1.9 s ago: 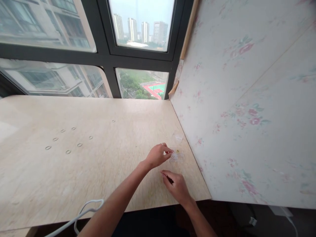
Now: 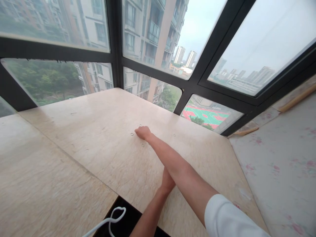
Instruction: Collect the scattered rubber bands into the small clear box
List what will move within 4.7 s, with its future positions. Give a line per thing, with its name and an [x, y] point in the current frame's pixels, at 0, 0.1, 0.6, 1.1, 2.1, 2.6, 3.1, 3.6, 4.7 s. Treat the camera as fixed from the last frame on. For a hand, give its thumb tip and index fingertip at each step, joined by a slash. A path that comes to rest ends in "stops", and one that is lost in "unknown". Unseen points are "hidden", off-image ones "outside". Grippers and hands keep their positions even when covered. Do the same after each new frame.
small dark rubber band: [136, 131] [137, 131] [148, 139] [180, 148] [253, 216] [261, 216] hidden hidden hidden
left hand: [178, 168]/[180, 169] [178, 167]/[179, 170] [178, 167]/[176, 172] [179, 164]/[178, 170] [183, 168]/[181, 167] [183, 169]/[181, 167] [183, 168]/[181, 167] [169, 152]/[168, 153] [145, 149]/[144, 150]
right hand: [135, 135]/[138, 133] [137, 135]/[139, 134] [147, 141]/[147, 140] [180, 146]/[180, 148] [247, 216]/[235, 207] [261, 222]/[250, 210] [250, 236]/[236, 226] outside/[234, 227] outside/[228, 228]

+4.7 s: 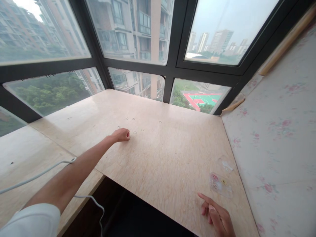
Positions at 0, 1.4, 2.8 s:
small dark rubber band: [128, 138] [227, 186] hidden
left hand: [128, 138]/[127, 138] [229, 185]/[232, 188] [161, 149]/[154, 156]
right hand: [209, 206]/[199, 195] [205, 199]/[198, 204] [159, 124]/[161, 121]

